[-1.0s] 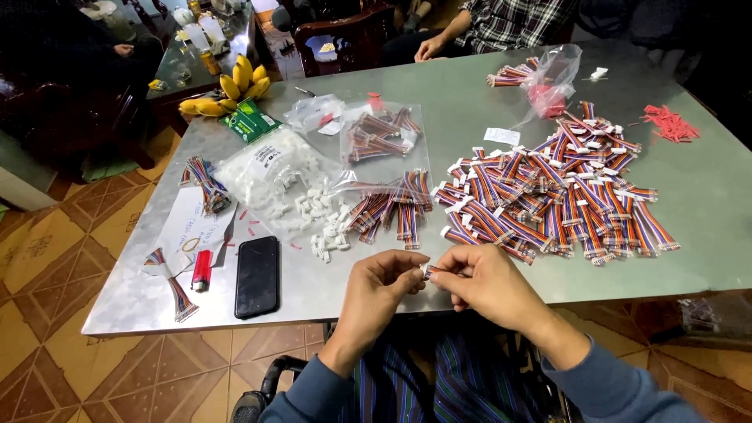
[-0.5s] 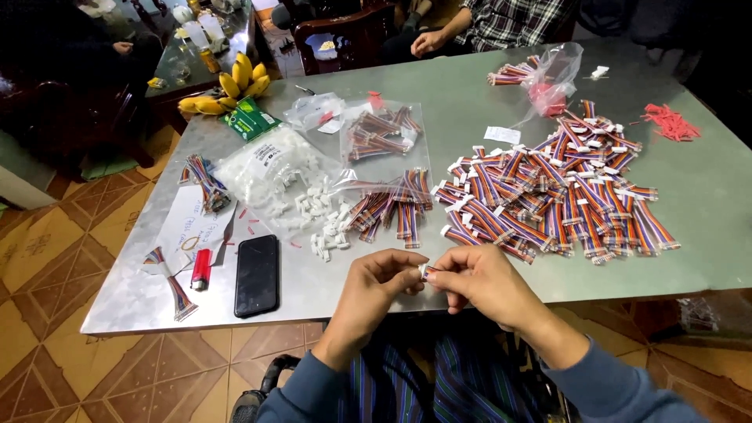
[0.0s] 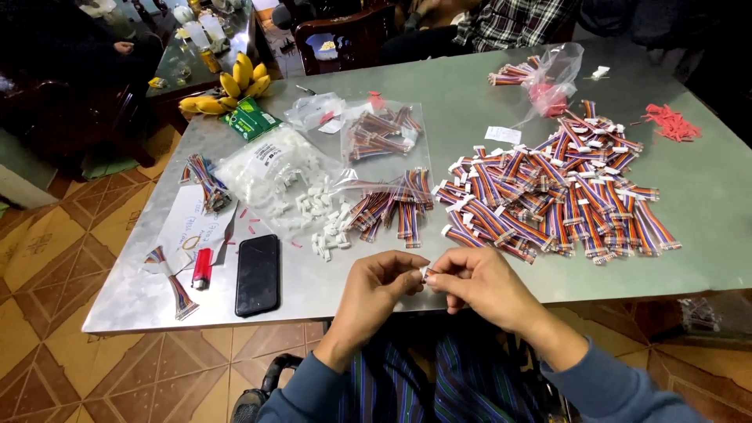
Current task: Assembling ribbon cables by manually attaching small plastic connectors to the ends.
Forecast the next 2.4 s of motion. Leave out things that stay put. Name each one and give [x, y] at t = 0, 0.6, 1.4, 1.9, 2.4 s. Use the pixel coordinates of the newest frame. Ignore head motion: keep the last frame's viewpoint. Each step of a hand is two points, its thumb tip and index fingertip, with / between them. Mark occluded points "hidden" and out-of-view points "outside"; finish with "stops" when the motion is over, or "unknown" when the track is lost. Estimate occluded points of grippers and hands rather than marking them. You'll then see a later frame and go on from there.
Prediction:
left hand: [420, 274]/[425, 262] [414, 256]/[425, 259] [418, 261]/[421, 276] [421, 263]/[421, 278] [413, 257]/[414, 276]

